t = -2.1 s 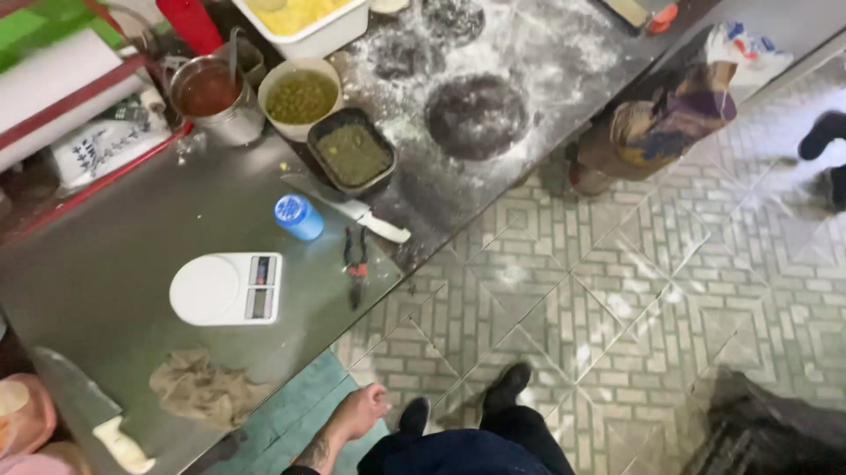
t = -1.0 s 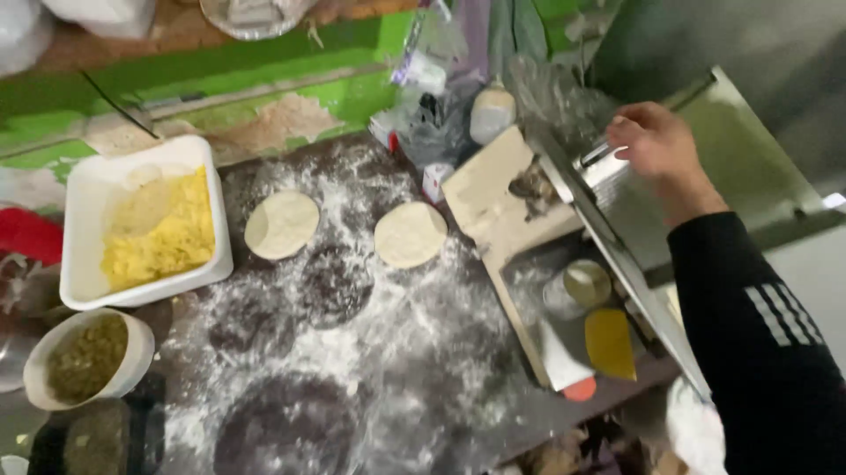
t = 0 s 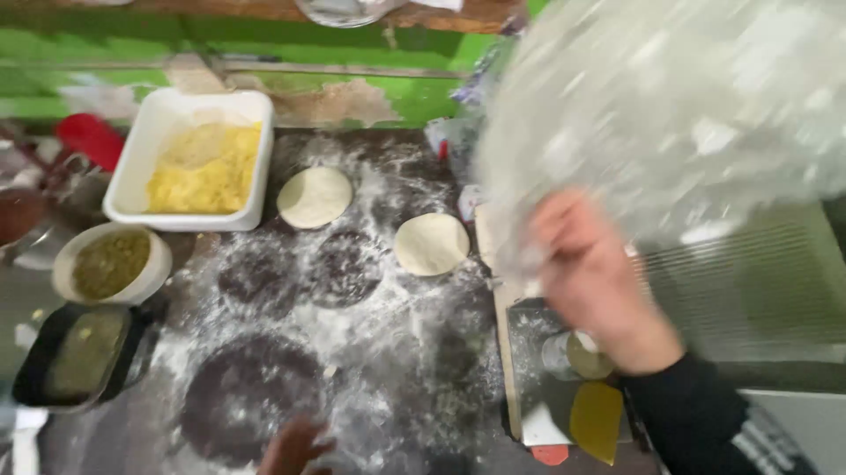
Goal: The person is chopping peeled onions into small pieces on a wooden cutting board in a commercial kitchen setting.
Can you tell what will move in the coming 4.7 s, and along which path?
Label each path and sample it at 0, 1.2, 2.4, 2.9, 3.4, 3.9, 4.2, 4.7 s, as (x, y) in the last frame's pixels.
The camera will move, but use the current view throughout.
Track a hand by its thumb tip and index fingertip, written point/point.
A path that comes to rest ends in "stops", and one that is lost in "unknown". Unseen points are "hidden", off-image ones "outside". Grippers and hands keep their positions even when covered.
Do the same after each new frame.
clear plastic bag: (661, 119) outside hidden hidden hidden hidden hidden hidden
right hand: (565, 259)/(557, 237) outside unknown

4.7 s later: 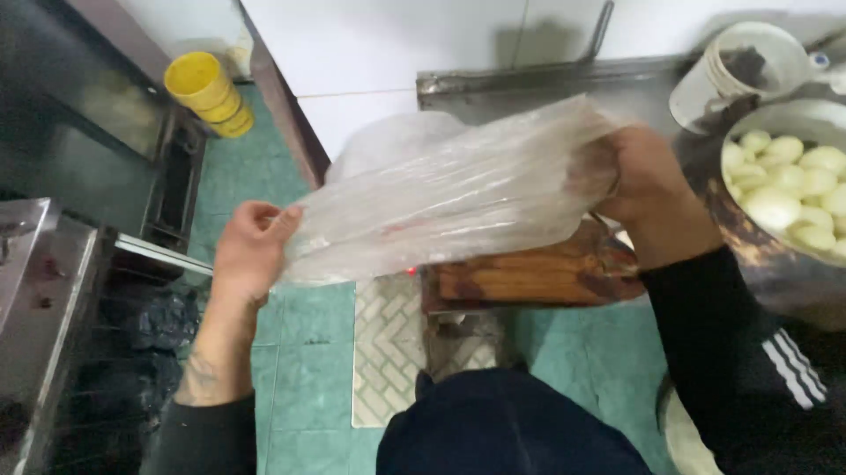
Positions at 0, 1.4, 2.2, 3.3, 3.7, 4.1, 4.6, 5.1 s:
clear plastic bag: (443, 195) (495, 245) (516, 167) (512, 149) (507, 157) stops
chef's knife with cream handle: (612, 228) (612, 228) (612, 228) (612, 228) (614, 240) (685, 276) outside (683, 305)
left hand: (317, 230)/(306, 216) (410, 205)/(409, 228) (536, 201)/(519, 188) (514, 190)/(505, 160) (541, 302)/(534, 252) (568, 294)/(559, 248) (791, 224)/(809, 183) (531, 276)/(521, 253)
right hand: (554, 163)/(533, 161) (593, 214)/(581, 211) (523, 143)/(519, 134) (568, 155)/(572, 118) (644, 275)/(654, 245) (684, 304)/(681, 299) outside (701, 338)/(705, 323)

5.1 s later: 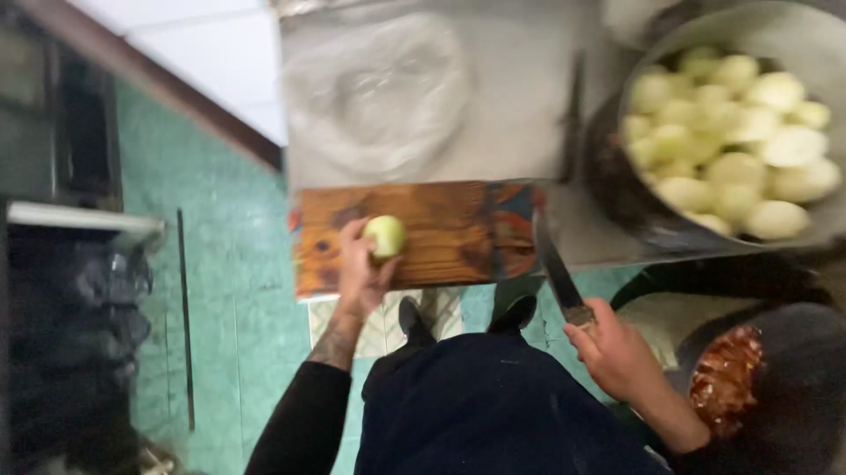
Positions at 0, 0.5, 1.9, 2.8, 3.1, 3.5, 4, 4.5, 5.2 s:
chef's knife with cream handle: (563, 284) (357, 281) (409, 260) (370, 255) (362, 263) (350, 255) (347, 263) (342, 264) (331, 274)
peeled onion: (383, 237) (371, 255) (384, 245) (389, 260) (384, 262) (376, 252) (377, 253) (373, 253) (372, 263)
left hand: (397, 258)/(376, 238) (375, 280)/(365, 254) (398, 257)/(379, 238) (386, 267)/(391, 257) (380, 266)/(384, 259) (378, 270)/(383, 261) (380, 273)/(383, 264) (374, 272)/(376, 266) (369, 278)/(373, 266)
right hand: (564, 331)/(578, 307) (427, 323)/(443, 305) (459, 302)/(467, 280) (443, 289)/(449, 273) (437, 289)/(440, 271) (436, 286)/(442, 272) (435, 295)/(440, 280) (433, 288)/(437, 276) (424, 299)/(430, 280)

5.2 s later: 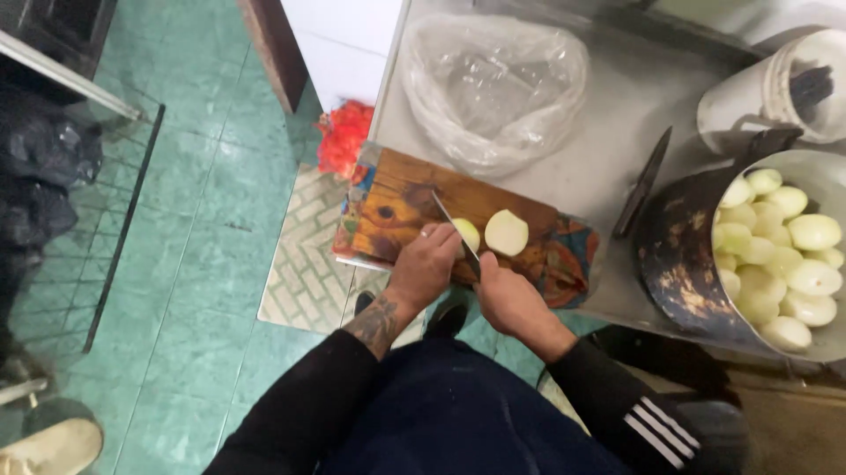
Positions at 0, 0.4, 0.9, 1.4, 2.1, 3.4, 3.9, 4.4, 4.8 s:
chef's knife with cream handle: (461, 236) (458, 235) (468, 239) (452, 232) (449, 233) (559, 228) (522, 240) (531, 231) (519, 232)
peeled onion: (461, 237) (462, 238) (465, 237) (461, 235) (462, 238) (479, 238) (488, 240) (476, 240) (470, 242)
left hand: (453, 251)/(461, 242) (452, 253)/(458, 244) (453, 256)/(456, 252) (450, 256)/(454, 251) (448, 258)/(450, 255) (475, 233)/(480, 226) (486, 237)/(491, 242) (451, 258)/(468, 236) (446, 260)/(467, 239)
right hand: (482, 290)/(494, 274) (477, 286)/(490, 273) (480, 292)/(494, 277) (467, 283)/(481, 263) (462, 282)/(475, 264) (534, 276)/(549, 256) (512, 266)/(527, 244) (503, 261)/(525, 253) (490, 264)/(514, 255)

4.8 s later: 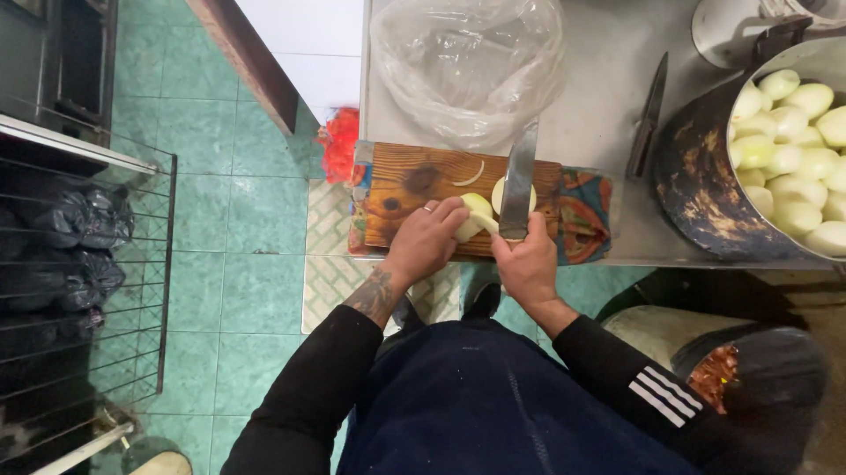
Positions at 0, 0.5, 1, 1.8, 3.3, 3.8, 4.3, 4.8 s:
chef's knife with cream handle: (517, 195) (516, 201) (495, 195) (496, 236) (468, 191) (473, 202) (473, 205) (466, 199)
peeled onion: (471, 216) (468, 217) (465, 215) (451, 215) (457, 208) (463, 213) (466, 215) (463, 206)
left hand: (452, 239)/(467, 214) (449, 239)/(459, 207) (448, 232)/(464, 191) (473, 231)/(457, 189) (453, 215)/(440, 196) (455, 218)/(441, 198) stops
right hand: (495, 233)/(517, 219) (493, 239)/(515, 229) (480, 232)/(499, 214) (516, 271)/(524, 248) (506, 231)/(506, 221) (505, 229)/(505, 221) (505, 240)/(506, 227) (503, 236)/(502, 224)

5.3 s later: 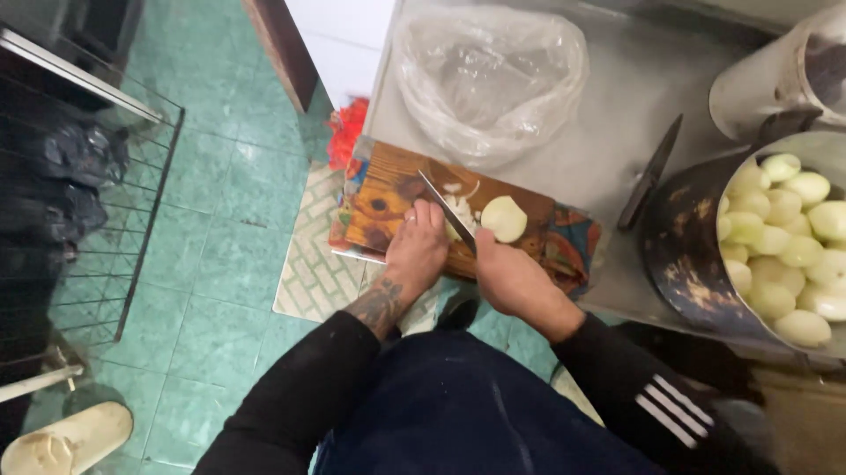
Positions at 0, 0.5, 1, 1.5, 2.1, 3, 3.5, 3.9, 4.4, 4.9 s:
chef's knife with cream handle: (455, 218) (450, 218) (452, 222) (451, 222) (451, 222) (442, 221) (444, 223) (430, 217) (436, 222) (442, 227)
right hand: (483, 262)/(486, 251) (480, 262)/(483, 250) (484, 263)/(486, 251) (482, 258)/(484, 246) (483, 262)/(485, 250) (474, 264)/(477, 252) (478, 260)/(479, 248) (461, 257)/(462, 246) (467, 265)/(468, 253) (477, 272)/(478, 259)

